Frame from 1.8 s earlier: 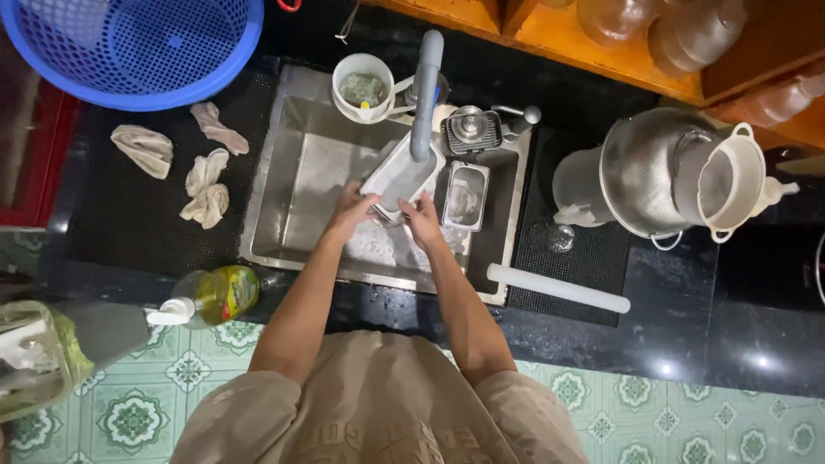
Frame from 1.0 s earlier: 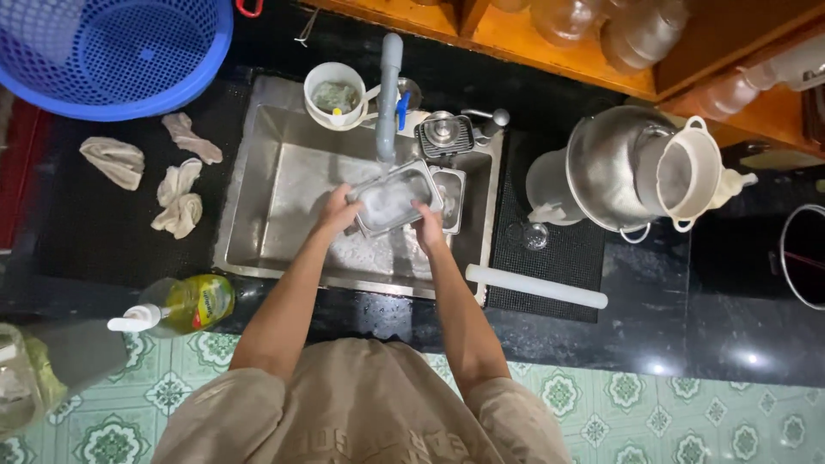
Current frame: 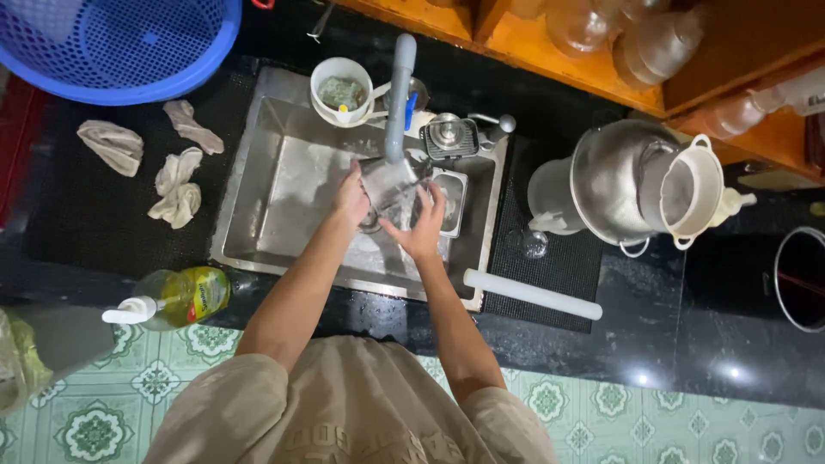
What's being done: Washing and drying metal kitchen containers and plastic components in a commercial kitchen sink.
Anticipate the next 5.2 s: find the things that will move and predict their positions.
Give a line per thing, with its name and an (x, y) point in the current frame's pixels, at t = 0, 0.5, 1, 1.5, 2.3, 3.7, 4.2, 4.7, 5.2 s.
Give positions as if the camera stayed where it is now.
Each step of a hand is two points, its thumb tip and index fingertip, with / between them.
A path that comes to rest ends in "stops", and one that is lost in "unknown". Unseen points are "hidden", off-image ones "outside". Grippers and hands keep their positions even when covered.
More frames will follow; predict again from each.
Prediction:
larger rectangular steel pan: (391, 184) (375, 179) (394, 186) (370, 195) (392, 188) (367, 164) (351, 151) (376, 187) (433, 177)
left hand: (357, 159)/(373, 163) (326, 186)/(340, 180) (357, 187)/(367, 186) (332, 181)/(347, 182) (363, 173)/(370, 170) (396, 199)/(404, 187) (369, 192)/(354, 168) (343, 183)/(339, 173) (405, 164)/(402, 166)
right hand: (379, 219)/(418, 183) (419, 191)/(427, 188) (417, 199)/(425, 193) (414, 197)/(414, 195) (435, 186)/(404, 184) (409, 178)/(402, 173) (390, 162)/(371, 165) (412, 190)/(405, 187) (408, 211)/(426, 176)

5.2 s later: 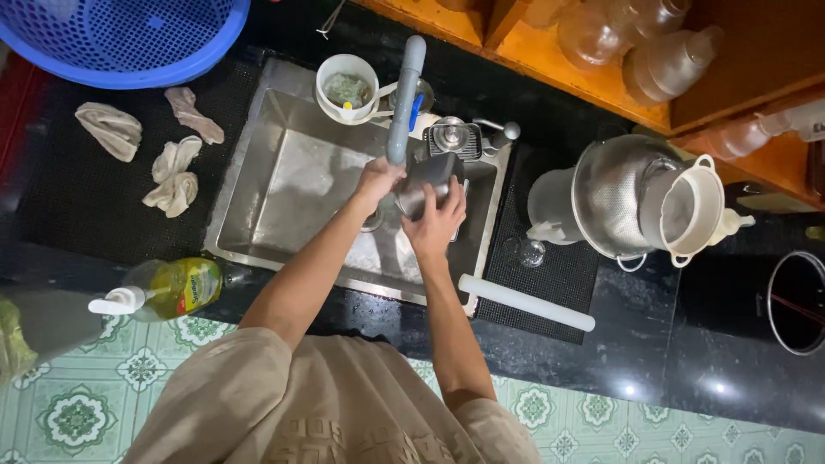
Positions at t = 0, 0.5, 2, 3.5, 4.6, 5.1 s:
larger rectangular steel pan: (429, 184) (422, 198) (416, 197) (370, 165) (419, 205) (407, 202)
left hand: (403, 170)/(399, 172) (381, 182)/(386, 184) (388, 201)/(379, 201) (343, 173)/(340, 143) (402, 164)/(399, 155) (417, 133)/(411, 149)
right hand: (402, 218)/(422, 184) (452, 196)/(453, 199) (408, 219)/(432, 184) (403, 176)/(378, 169) (449, 211)/(448, 208) (425, 209)/(430, 210)

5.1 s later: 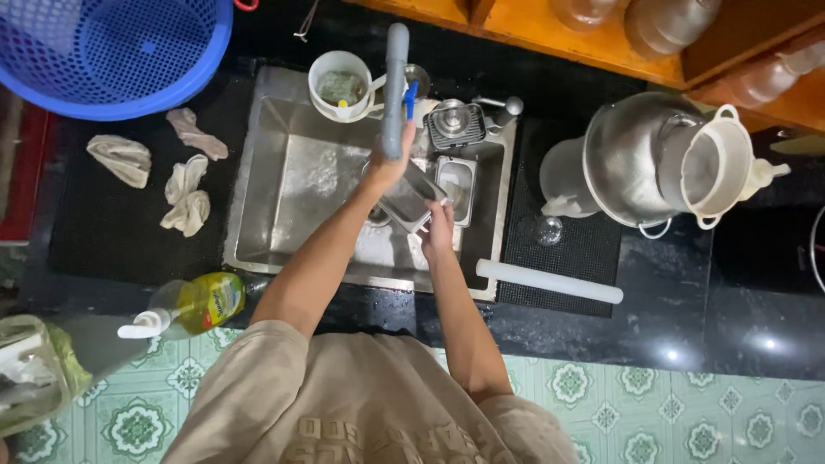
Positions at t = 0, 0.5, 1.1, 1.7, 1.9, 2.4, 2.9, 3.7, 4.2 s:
larger rectangular steel pan: (410, 196) (399, 180) (373, 179) (374, 230) (346, 188) (377, 184) (362, 165) (392, 196) (378, 179)
left hand: (412, 125)/(408, 143) (355, 163)/(360, 160) (340, 166)/(338, 159) (352, 200)/(341, 197) (331, 202)/(320, 198) (338, 199)/(330, 199) (307, 180)/(310, 169) (351, 181)/(361, 171) (322, 178)/(344, 174)
right hand: (429, 202)/(434, 202) (433, 193)/(421, 184) (401, 184)/(382, 182) (372, 223)/(383, 207) (340, 212)/(359, 185) (408, 183)/(407, 184) (394, 170)/(391, 168) (421, 206)/(416, 199) (408, 192)/(393, 185)

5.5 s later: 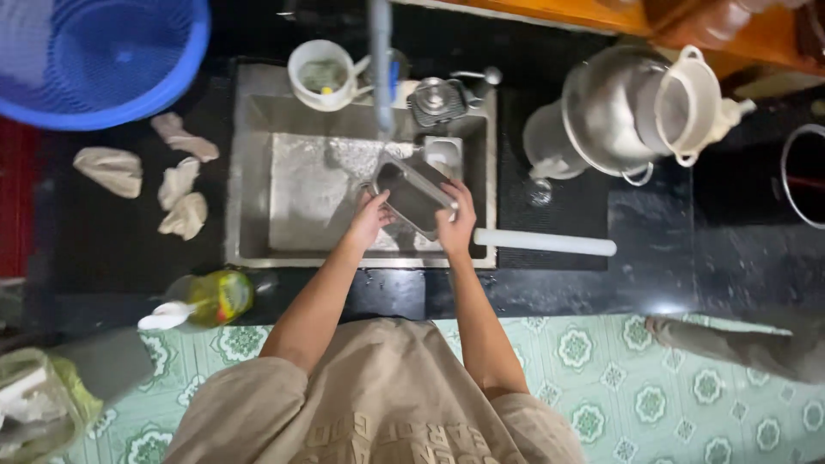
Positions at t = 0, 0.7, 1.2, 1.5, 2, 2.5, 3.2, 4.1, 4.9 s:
larger rectangular steel pan: (415, 195) (579, 224) (617, 219) (597, 242) stops
smaller rectangular steel pan: (442, 157) (442, 157) (442, 157) (442, 157) (442, 157) (443, 198) (392, 186) (400, 180) (395, 196)
clear plastic cup: (444, 186) (444, 186) (444, 186) (444, 186) (444, 186) (439, 205) (382, 190) (367, 190) (364, 180)
left hand: (387, 192)/(384, 191) (558, 229)/(556, 233) (603, 224)/(602, 227) (573, 237)/(572, 249) (425, 169)/(430, 172) (385, 174)/(391, 181) (394, 194)/(375, 166) (353, 167)/(370, 181) (377, 201)/(353, 165)
right hand: (443, 210)/(444, 186) (622, 233)/(626, 230) (651, 258)/(663, 249) (607, 250)/(611, 250) (492, 212)/(493, 210) (437, 213)/(437, 223) (406, 209)/(414, 218) (403, 215)/(407, 224) (393, 207)/(394, 216)

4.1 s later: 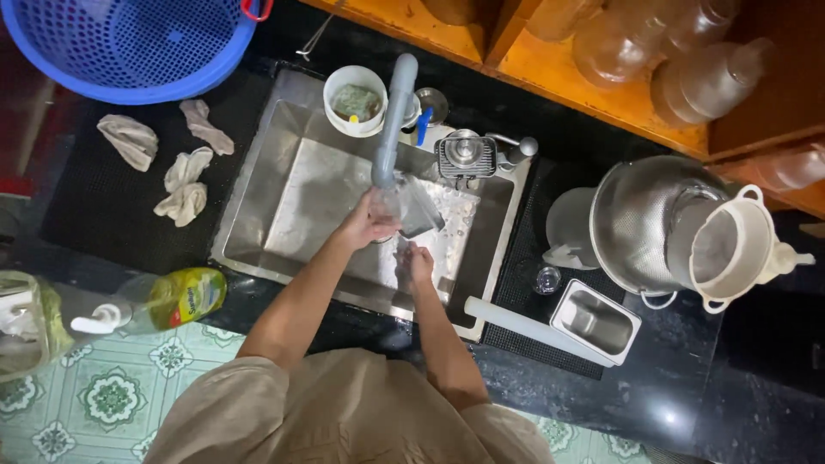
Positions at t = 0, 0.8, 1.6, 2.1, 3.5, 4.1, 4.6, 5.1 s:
clear plastic cup: (385, 206) (378, 206) (382, 198) (373, 197) (405, 204) (387, 203) (393, 214) (458, 238)
left hand: (374, 187)/(388, 203) (386, 230)/(371, 191) (366, 191)/(382, 190) (383, 224)/(359, 173) (409, 236)/(391, 191) (386, 206)/(378, 197) (373, 217)/(383, 244) (436, 239)/(435, 236)
right hand: (412, 242)/(413, 253) (401, 236)/(401, 246) (406, 243)/(406, 252) (401, 238)/(401, 247) (418, 233)/(417, 224) (400, 224)/(410, 206) (376, 230)/(403, 207) (436, 258)/(479, 245)

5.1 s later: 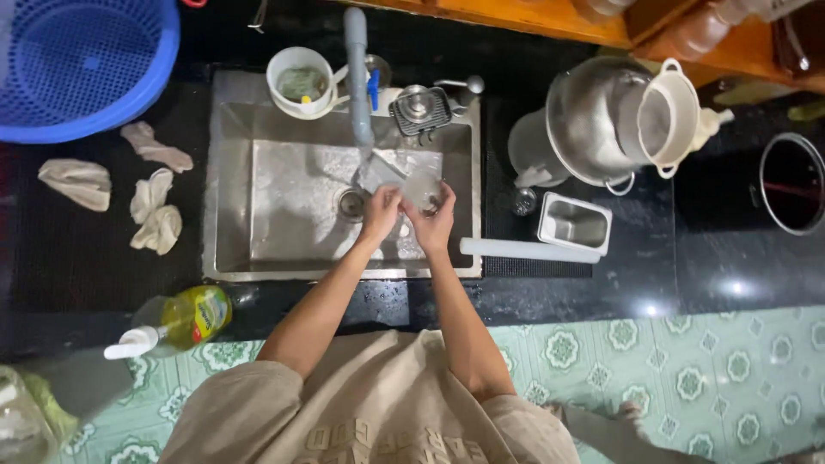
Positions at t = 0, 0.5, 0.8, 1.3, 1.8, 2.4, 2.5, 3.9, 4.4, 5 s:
smaller rectangular steel pan: (380, 174) (380, 174) (380, 174) (380, 174) (389, 187) (370, 216) (367, 216) (356, 182) (355, 171) (327, 176)
clear plastic cup: (423, 189) (510, 194) (519, 202) (523, 201) (508, 217) stops
left hand: (401, 191)/(400, 190) (509, 203)/(502, 180) (526, 208)/(519, 188) (524, 214)/(518, 186) (383, 175)/(384, 168) (338, 207)/(338, 211) (334, 204)/(332, 207) (323, 181)/(331, 180) (334, 173)/(317, 169) (298, 169)/(272, 172)
right hand: (404, 203)/(441, 182) (505, 205)/(544, 180) (529, 215)/(562, 186) (535, 211)/(566, 189) (421, 215)/(433, 188) (380, 217)/(382, 212) (376, 215)/(381, 207) (371, 190)/(367, 180) (351, 214)/(340, 192) (367, 195)/(371, 183)

